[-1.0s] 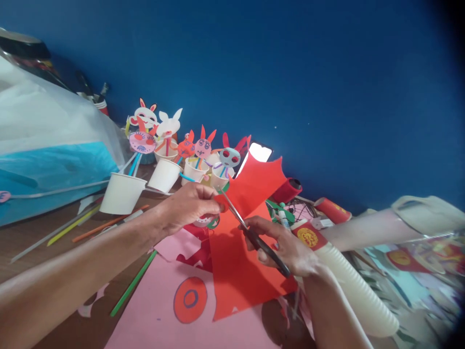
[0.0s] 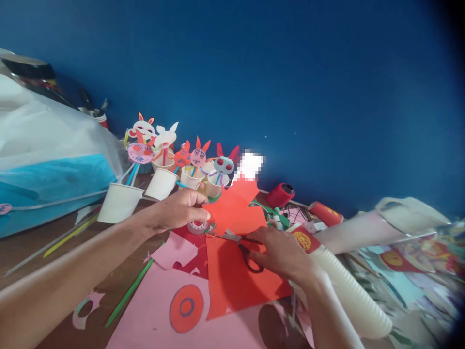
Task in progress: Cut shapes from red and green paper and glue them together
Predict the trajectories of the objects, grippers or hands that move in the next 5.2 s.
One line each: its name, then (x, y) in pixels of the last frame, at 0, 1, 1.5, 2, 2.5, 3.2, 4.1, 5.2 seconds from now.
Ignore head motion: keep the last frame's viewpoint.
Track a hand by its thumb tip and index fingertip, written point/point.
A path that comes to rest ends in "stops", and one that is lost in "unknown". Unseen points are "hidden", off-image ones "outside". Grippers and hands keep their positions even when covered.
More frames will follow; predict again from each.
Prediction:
black-handled scissors: (239, 241) (259, 239) (259, 239) (242, 241) (245, 238) (241, 235) (222, 234) (222, 236)
jagged red paper scrap: (232, 204) (245, 218) (245, 220) (220, 197) (212, 185) (212, 177) (225, 192) (240, 208)
left hand: (213, 218)/(209, 218) (224, 231)/(218, 236) (225, 232)/(217, 237) (205, 209)/(200, 213) (198, 202)/(194, 206) (198, 201)/(195, 201) (208, 213)/(207, 217) (212, 219)/(213, 223)
right hand: (254, 248)/(247, 237) (227, 229)/(226, 239) (225, 230)/(228, 244) (255, 248)/(255, 234) (259, 250)/(252, 235) (255, 263)/(232, 245) (227, 251)/(216, 245) (232, 255)/(216, 246)

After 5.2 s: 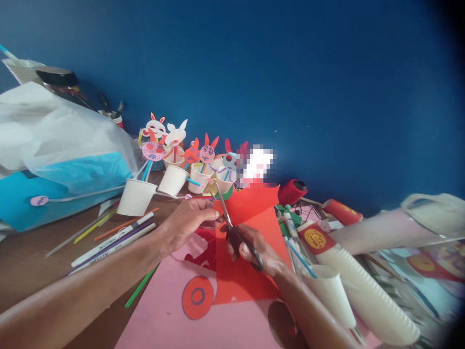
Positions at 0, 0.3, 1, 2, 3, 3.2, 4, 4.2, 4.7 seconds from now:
left hand: (221, 213)/(222, 217) (221, 214)/(223, 217) (219, 211)/(219, 215) (217, 215)/(218, 219) (217, 216)/(219, 219) (217, 216)/(218, 220) (217, 217)/(217, 221) (218, 217)/(217, 221) (212, 208)/(212, 211)
right hand: (241, 247)/(225, 240) (239, 247)/(224, 242) (235, 247)/(226, 238) (240, 252)/(223, 234) (236, 251)/(222, 230) (235, 250)/(222, 231) (237, 250)/(223, 231) (236, 250)/(222, 232) (244, 260)/(228, 233)

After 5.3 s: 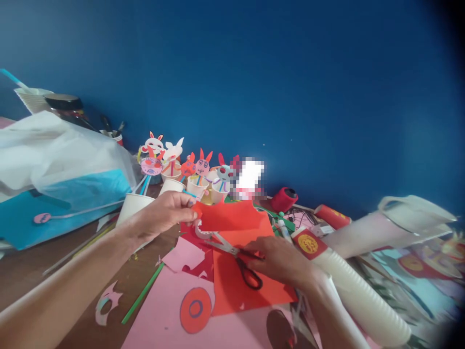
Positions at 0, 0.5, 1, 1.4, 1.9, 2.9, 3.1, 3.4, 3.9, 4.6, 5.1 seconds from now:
black-handled scissors: (236, 252) (243, 242) (243, 242) (243, 242) (243, 242) (243, 242) (243, 242) (243, 242) (242, 250) (231, 244) (220, 237)
jagged red paper scrap: (229, 215) (251, 300) (250, 281) (247, 271) (243, 275) (244, 299) (248, 264) (245, 232) (242, 224) stops
small red paper cutout: hidden hidden hidden hidden hidden (224, 229) (217, 216) (213, 210) (205, 198) (205, 199) (213, 214)
left hand: (201, 216)/(197, 220) (214, 277)/(214, 276) (223, 238)/(225, 249) (227, 230)/(228, 241) (231, 239)/(225, 247) (224, 231)/(222, 237) (217, 216)/(216, 224) (213, 212)/(211, 218) (204, 205)/(201, 207) (205, 204)/(202, 211) (214, 216)/(215, 221)
right hand: (253, 255)/(247, 250) (231, 274)/(233, 274) (234, 248)/(237, 252) (235, 238)/(238, 243) (232, 239)/(236, 245) (236, 275)/(243, 276) (240, 250)/(248, 259) (255, 219)/(251, 212) (254, 266)/(250, 248) unknown

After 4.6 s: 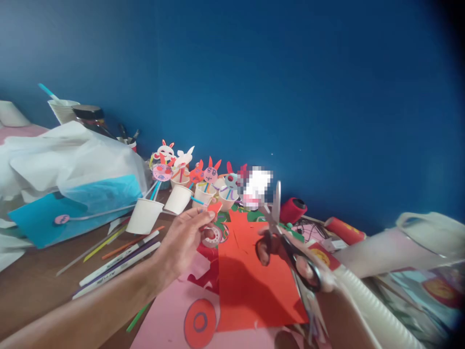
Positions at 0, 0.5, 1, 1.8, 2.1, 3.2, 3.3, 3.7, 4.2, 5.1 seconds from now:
black-handled scissors: (241, 255) (231, 248) (231, 245) (230, 246) (230, 244) (232, 245) stops
small red paper cutout: (214, 207) (222, 223) (224, 226) stops
left hand: (214, 212)/(211, 219) (223, 225)/(224, 231) (226, 227)/(226, 239) (226, 228)/(224, 239) (226, 229)/(222, 241) (225, 229)/(226, 237) stops

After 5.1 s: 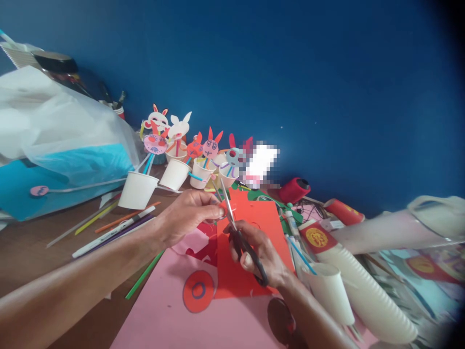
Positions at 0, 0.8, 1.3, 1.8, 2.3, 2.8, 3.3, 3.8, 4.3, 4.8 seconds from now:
black-handled scissors: (235, 230) (235, 231) (234, 230) (235, 231) (237, 233) (286, 206) (246, 226) (263, 212) stops
small red paper cutout: (224, 207) (223, 206) (221, 207) (220, 211) (220, 211) (228, 212) (235, 244) (240, 236) (240, 232) (240, 225)
left hand: (225, 210)/(226, 212) (224, 209)/(226, 212) (224, 211)/(227, 213) (223, 215)/(222, 221) (223, 216)/(224, 221) (225, 213)/(221, 220) (227, 253)/(228, 261) (242, 240)/(241, 249) (243, 234)/(233, 243) (239, 226)/(233, 234)
right hand: (240, 258)/(226, 234) (237, 259)/(226, 235) (235, 259)/(227, 236) (239, 259)/(228, 238) (240, 261)/(230, 237) (273, 226)/(271, 213) (240, 249)/(240, 229) (251, 233)/(253, 215) (248, 233)/(253, 215) (247, 229)/(253, 215)

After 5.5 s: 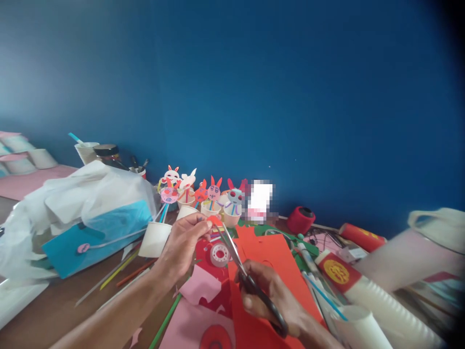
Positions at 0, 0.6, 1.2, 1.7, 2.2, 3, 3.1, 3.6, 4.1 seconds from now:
small red paper cutout: (215, 222) (218, 223) (229, 238) (218, 221) (217, 220) (233, 244) stops
left hand: (211, 223)/(210, 232) (212, 226)/(213, 231) (228, 237)/(227, 243) (216, 225)/(215, 230) (215, 225)/(215, 230) (231, 245)/(234, 249) (232, 247)/(237, 252) stops
right hand: (243, 305)/(241, 288) (243, 296)/(241, 286) (240, 292)/(239, 276) (244, 300)/(241, 288) (245, 297)/(241, 286) (240, 288)/(238, 275) (241, 287)/(238, 274) (241, 288)/(237, 277) (241, 288)/(240, 278)

